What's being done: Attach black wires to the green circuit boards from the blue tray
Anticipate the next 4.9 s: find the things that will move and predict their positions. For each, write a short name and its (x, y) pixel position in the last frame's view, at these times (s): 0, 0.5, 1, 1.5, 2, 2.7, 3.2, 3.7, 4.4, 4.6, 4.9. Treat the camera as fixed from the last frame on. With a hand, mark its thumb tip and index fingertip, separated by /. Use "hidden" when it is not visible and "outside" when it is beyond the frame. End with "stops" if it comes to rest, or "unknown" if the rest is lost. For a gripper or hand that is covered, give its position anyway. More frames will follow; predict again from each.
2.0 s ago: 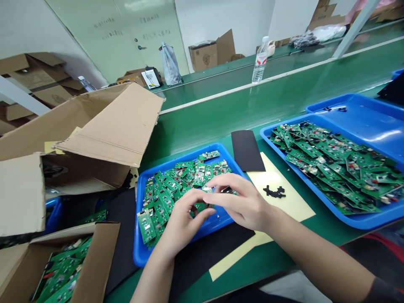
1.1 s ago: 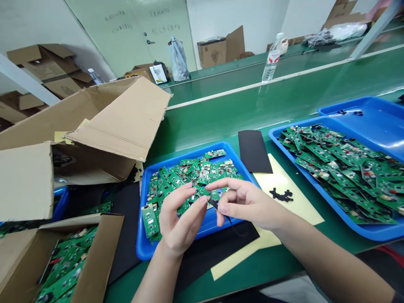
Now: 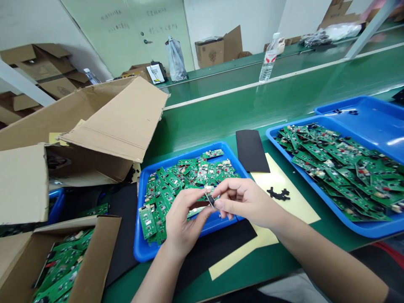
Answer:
green circuit board: (208, 199) (208, 198) (208, 197) (208, 199) (210, 199) (212, 200) (204, 194) (204, 184) (350, 158) hidden hidden
thin black strip: (215, 199) (213, 197) (211, 196) hidden hidden hidden (220, 184) (219, 178) hidden hidden hidden
left hand: (211, 206)/(211, 192) (216, 208)/(210, 192) (214, 207)/(209, 189) (210, 206)/(212, 192) (211, 203)/(216, 193) (203, 195)/(202, 186) (192, 189)/(196, 185) (192, 186)/(195, 182) (196, 190)/(193, 178) (195, 194)/(191, 181) (190, 200)/(193, 188)
right hand: (212, 206)/(212, 201) (217, 200)/(217, 205) (217, 199)/(215, 202) (218, 198)/(216, 210) (217, 197)/(217, 209) (225, 180)/(224, 183) (216, 196)/(216, 182) (213, 189)/(212, 175) (345, 160)/(357, 151) (345, 155)/(346, 149) (233, 172)/(227, 170)

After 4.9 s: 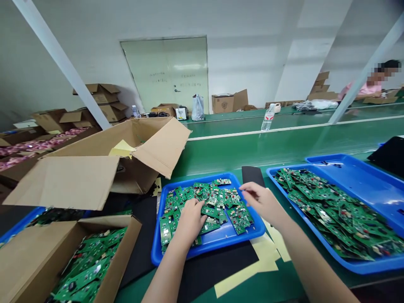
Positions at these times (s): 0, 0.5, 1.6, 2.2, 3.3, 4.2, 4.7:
thin black strip: hidden (226, 199) (220, 208) (224, 238) (231, 212) (227, 215) (225, 214)
green circuit board: (210, 211) (212, 210) (210, 210) (213, 211) (209, 215) (220, 223) (220, 225)
left hand: (204, 217)/(207, 206) (214, 216)/(209, 209) (221, 208)/(216, 207) (226, 212)/(218, 221) (213, 205)/(218, 205) (224, 216)/(226, 219) (225, 212)/(226, 222)
right hand: (243, 194)/(238, 193) (225, 205)/(225, 196) (228, 218)/(218, 206) (231, 213)/(223, 212) (236, 215)/(239, 225) (230, 217)/(234, 228) (230, 217)/(234, 227)

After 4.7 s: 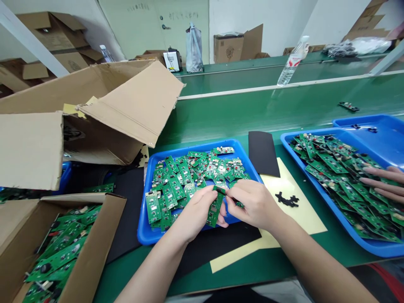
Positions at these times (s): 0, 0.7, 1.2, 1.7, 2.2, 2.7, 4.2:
thin black strip: (223, 192) (227, 193) (227, 192) (226, 189) (225, 187) (229, 191) (263, 221)
green circuit board: (215, 207) (218, 206) (221, 205) (221, 202) (219, 197) (224, 204) (227, 197)
left hand: (222, 192)/(223, 204) (223, 188)/(223, 209) (226, 191)/(227, 210) (223, 188)/(228, 204) (220, 189)/(222, 208) (228, 199)/(236, 194) (222, 196)/(226, 187)
right hand: (229, 196)/(232, 206) (234, 189)/(236, 200) (230, 188)/(229, 194) (245, 179)/(240, 163) (231, 190)/(226, 186) (232, 189)/(229, 190) (233, 200)/(212, 178)

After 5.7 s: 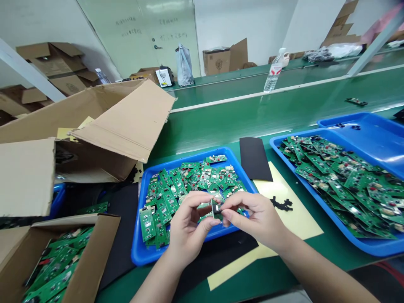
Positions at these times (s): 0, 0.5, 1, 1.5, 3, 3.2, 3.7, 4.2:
thin black strip: (218, 210) (222, 209) hidden hidden (240, 235) (242, 227) (243, 228) (226, 213)
green circuit board: (214, 210) (221, 212) (225, 217) (223, 226) (214, 209) (217, 206) (218, 208) (221, 212)
left hand: (217, 220)/(214, 202) (222, 222)/(224, 204) (221, 222)/(224, 204) (219, 223)/(224, 208) (209, 216)/(217, 212) (212, 213)/(215, 206) (219, 217)/(220, 204) (221, 217)/(229, 203)
right hand: (223, 214)/(223, 219) (228, 208)/(227, 217) (231, 206)/(227, 212) (232, 205)/(222, 208) (224, 217)/(208, 199) (224, 213)/(210, 198) (224, 217)/(211, 198) (226, 217)/(213, 188)

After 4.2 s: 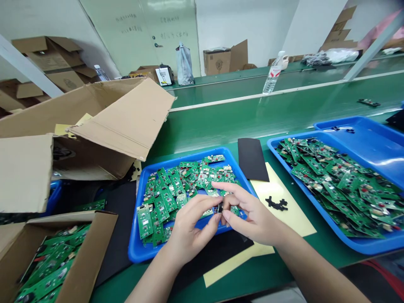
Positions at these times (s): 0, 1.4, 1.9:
left hand: (218, 215)/(226, 201) (221, 213)/(230, 207) (207, 199)/(208, 187)
right hand: (223, 215)/(210, 187) (225, 210)/(207, 188) (223, 210)/(235, 222)

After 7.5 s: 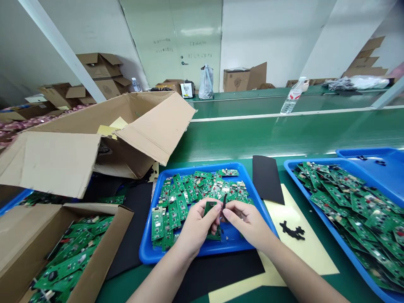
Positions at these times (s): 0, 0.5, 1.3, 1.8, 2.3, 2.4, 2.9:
thin black strip: (225, 202) (230, 205) (224, 212) (225, 212) (229, 213) (227, 211) (223, 205)
green circuit board: (211, 212) (202, 213) (216, 226) (218, 225) (221, 221) (221, 221) (217, 216)
left hand: (223, 205)/(222, 208) (206, 200)/(213, 197) (220, 214)/(232, 215) (222, 211)/(231, 217) (226, 211)/(227, 231) (225, 211)/(226, 232) (222, 206)/(228, 211)
right hand: (223, 210)/(222, 218) (232, 211)/(235, 224) (225, 217)/(234, 233) (229, 217)/(234, 230) (232, 209)/(235, 219) (230, 209)/(231, 214) (232, 206)/(234, 182)

